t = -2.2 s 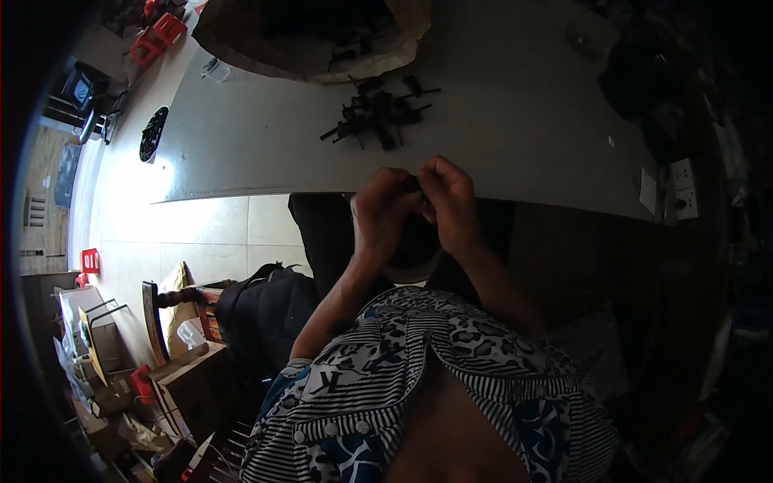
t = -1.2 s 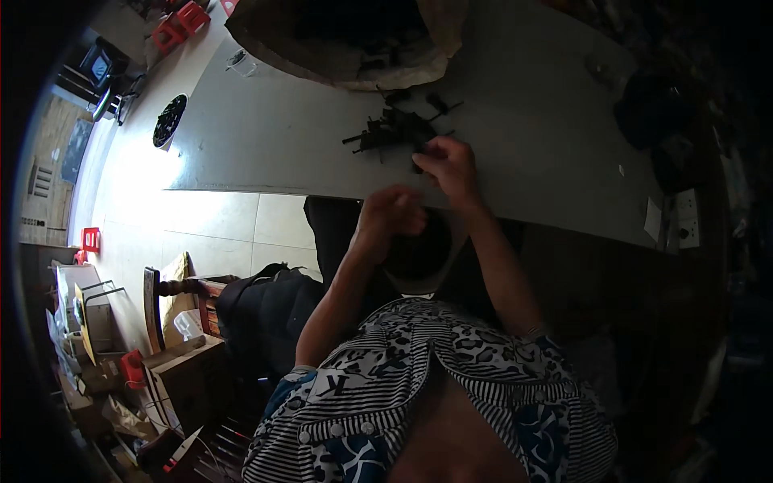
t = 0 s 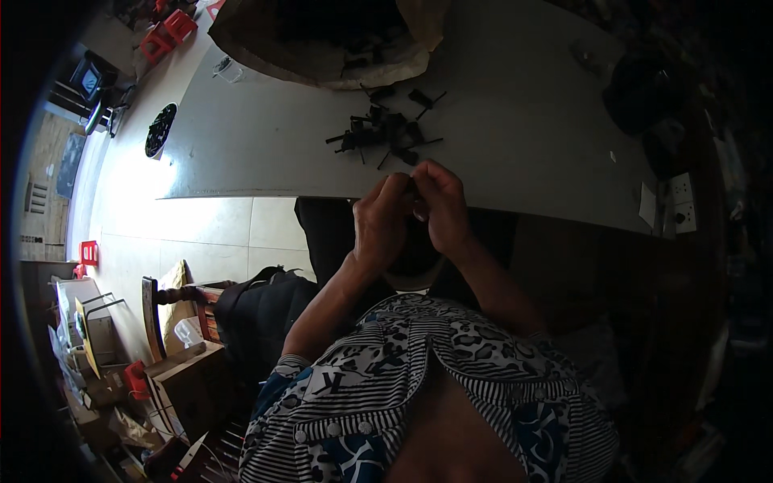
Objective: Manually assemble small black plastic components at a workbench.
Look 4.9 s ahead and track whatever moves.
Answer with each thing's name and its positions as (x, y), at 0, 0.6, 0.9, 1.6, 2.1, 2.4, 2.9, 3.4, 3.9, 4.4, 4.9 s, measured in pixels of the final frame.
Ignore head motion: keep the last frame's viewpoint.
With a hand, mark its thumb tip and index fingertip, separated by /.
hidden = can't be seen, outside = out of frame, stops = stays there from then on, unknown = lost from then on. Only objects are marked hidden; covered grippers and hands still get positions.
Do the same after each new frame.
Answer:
black plastic clip part: (412, 186) (415, 183) (405, 188) (400, 216) hidden hidden hidden hidden hidden hidden hidden
black plastic clip part: (406, 155) (406, 155) (406, 155) (406, 155) (408, 149) (431, 151) (456, 143) (469, 135) (461, 157) (457, 169) (448, 171)
black plastic clip part: hidden hidden hidden hidden hidden hidden (395, 146) (396, 143) (425, 177) (420, 176) (416, 175)
black plastic clip part: (413, 130) (413, 130) (413, 130) (413, 130) (413, 130) (423, 130) (413, 136) (424, 150) stops
left hand: (408, 196)/(407, 188) (413, 197)/(411, 185) (402, 194)/(403, 194) (394, 206)/(393, 214) (404, 218)/(406, 210) (411, 180)/(414, 171) (402, 150)/(401, 144) (397, 152)/(396, 133) (413, 183)/(417, 170) stops
right hand: (422, 169)/(418, 186) (429, 169)/(418, 187) (413, 190)/(411, 179) (397, 226)/(406, 212) (411, 158)/(419, 146) (424, 157)/(436, 150) (441, 152)/(452, 146) (441, 128)/(449, 129) (441, 174)/(442, 169) (424, 180)/(433, 171) (424, 166)/(425, 173)

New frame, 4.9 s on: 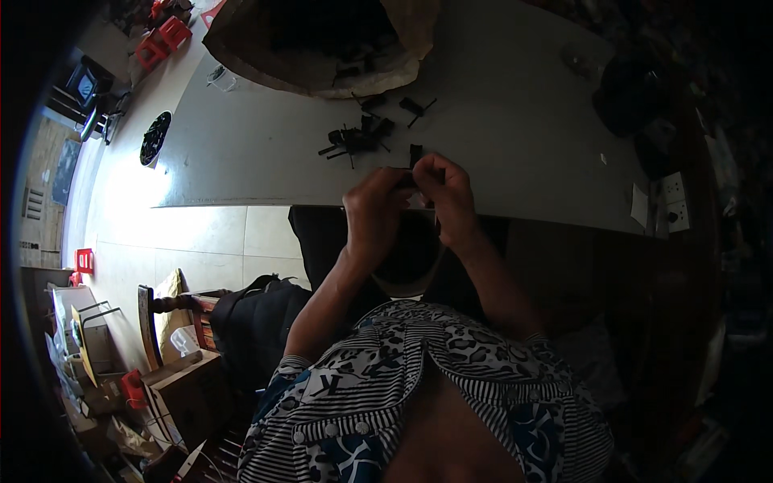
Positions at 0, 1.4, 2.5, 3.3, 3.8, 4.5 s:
black plastic clip part: (440, 176) hidden (421, 207) (422, 207) (424, 198) (410, 208)
black plastic clip part: (408, 181) (405, 202) hidden hidden hidden hidden
left hand: (405, 190)/(406, 179) (400, 196)/(396, 209) (406, 198)/(412, 195) (415, 216)/(421, 205) (414, 213)/(415, 201) (406, 209)/(405, 217)
right hand: (415, 171)/(417, 179) (401, 215)/(410, 203) (435, 202)/(434, 181) (428, 204)/(434, 202) (434, 181)/(426, 198) (408, 217)/(412, 202)

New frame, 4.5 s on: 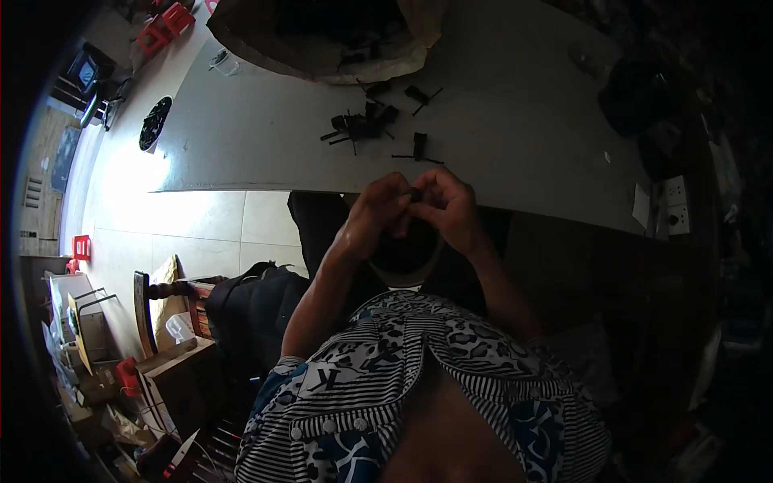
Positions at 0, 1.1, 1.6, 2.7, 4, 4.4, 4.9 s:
black plastic clip part: (419, 145) (410, 187) (410, 185) (412, 178) hidden hidden hidden
black plastic clip part: (417, 94) (417, 94) (417, 94) (417, 94) (416, 178) (413, 176) (410, 180)
left hand: (409, 197)/(408, 205) (402, 188)/(404, 176) (407, 192)/(405, 187) (407, 182)/(408, 181) (405, 178)/(410, 162) (412, 187)/(414, 177) (414, 190)/(404, 190)
right hand: (411, 205)/(415, 190) (427, 184)/(428, 188) (417, 184)/(422, 185) (425, 163)/(420, 164) (429, 174)/(430, 175) (424, 173)/(428, 175) (419, 167)/(415, 177)

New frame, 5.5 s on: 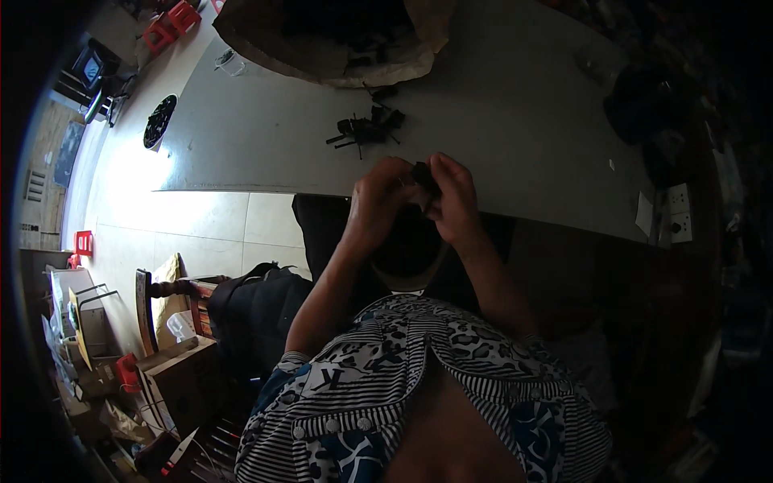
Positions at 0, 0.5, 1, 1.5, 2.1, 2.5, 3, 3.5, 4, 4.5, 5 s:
black plastic clip part: (424, 178) (404, 181) (398, 193) hidden hidden hidden hidden hidden hidden hidden hidden
black plastic clip part: hidden hidden (394, 120) (394, 120) (415, 112) (447, 131) (478, 147) (450, 137) (445, 148) (450, 165) hidden
black plastic clip part: hidden hidden hidden (362, 132) (395, 125) (406, 134) (377, 116) (417, 162) (417, 164) (422, 173) (420, 172)
black plastic clip part: hidden hidden hidden hidden (405, 114) (422, 129) (435, 135) stops
left hand: (411, 193)/(409, 179) (404, 196)/(401, 188) (393, 187)/(391, 201) (387, 210)/(386, 217) (396, 174)/(389, 152) (410, 147)/(405, 128) (384, 124)/(385, 113) (416, 172)/(426, 171) (407, 172)/(411, 158) (414, 177)/(420, 166) (417, 180)/(418, 169)
right hand: (435, 157)/(427, 174) (420, 171)/(408, 184) (396, 203)/(401, 194) (385, 172)/(389, 156) (411, 125)/(414, 112) (440, 129)/(441, 136) (489, 121)/(478, 119) (434, 140)/(429, 137) (433, 147)/(436, 151) (429, 164)/(432, 164) (428, 160)/(428, 170)

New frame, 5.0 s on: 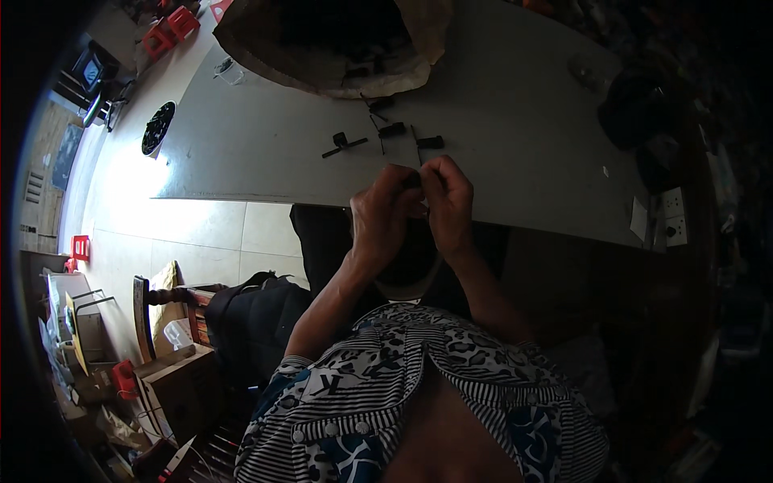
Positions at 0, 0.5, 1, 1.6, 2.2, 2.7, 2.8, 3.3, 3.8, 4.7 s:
black plastic clip part: (415, 181) (425, 202) (422, 188) hidden hidden hidden hidden hidden hidden hidden
left hand: (412, 189)/(413, 179) (410, 199)/(418, 191) (423, 210)/(418, 186) (399, 203)/(400, 203) (397, 225)/(403, 220) (403, 207)/(398, 209) (402, 204)/(399, 207) (395, 207)/(397, 207) (411, 217)/(412, 198) (407, 220)/(400, 214)
right hand: (423, 169)/(423, 179) (423, 171)/(425, 189) (436, 166)/(429, 190) (402, 207)/(403, 195) (413, 225)/(417, 216) (401, 218)/(405, 211) (398, 216)/(404, 209) (409, 204)/(415, 210) (424, 181)/(412, 187) (417, 198)/(412, 200)

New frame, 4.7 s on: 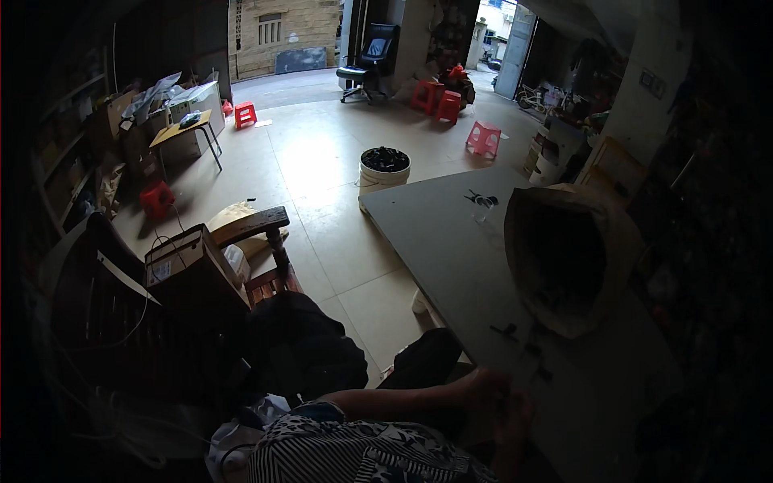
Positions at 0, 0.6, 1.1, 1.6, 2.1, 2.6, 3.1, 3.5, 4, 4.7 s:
black plastic clip part: (543, 374) (543, 374) (543, 374) (543, 374) (543, 374) (543, 374) (533, 366) (525, 359) hidden hidden
left hand: (504, 400)/(503, 394) (506, 394)/(508, 386) (503, 402)/(515, 391) (511, 398)/(520, 386) (504, 379)/(503, 381) (482, 381)/(481, 385) (474, 405)/(475, 399) (499, 373)/(502, 366) (502, 378)/(508, 374) (497, 381)/(500, 377)
right hand: (514, 395)/(508, 393) (523, 394)/(514, 385) (520, 391)/(514, 392) (528, 396)/(524, 389) (509, 382)/(516, 374) (476, 390)/(485, 389) (533, 359)/(545, 348) (521, 364)/(521, 357) (524, 373)/(521, 372) (511, 382)/(508, 384)

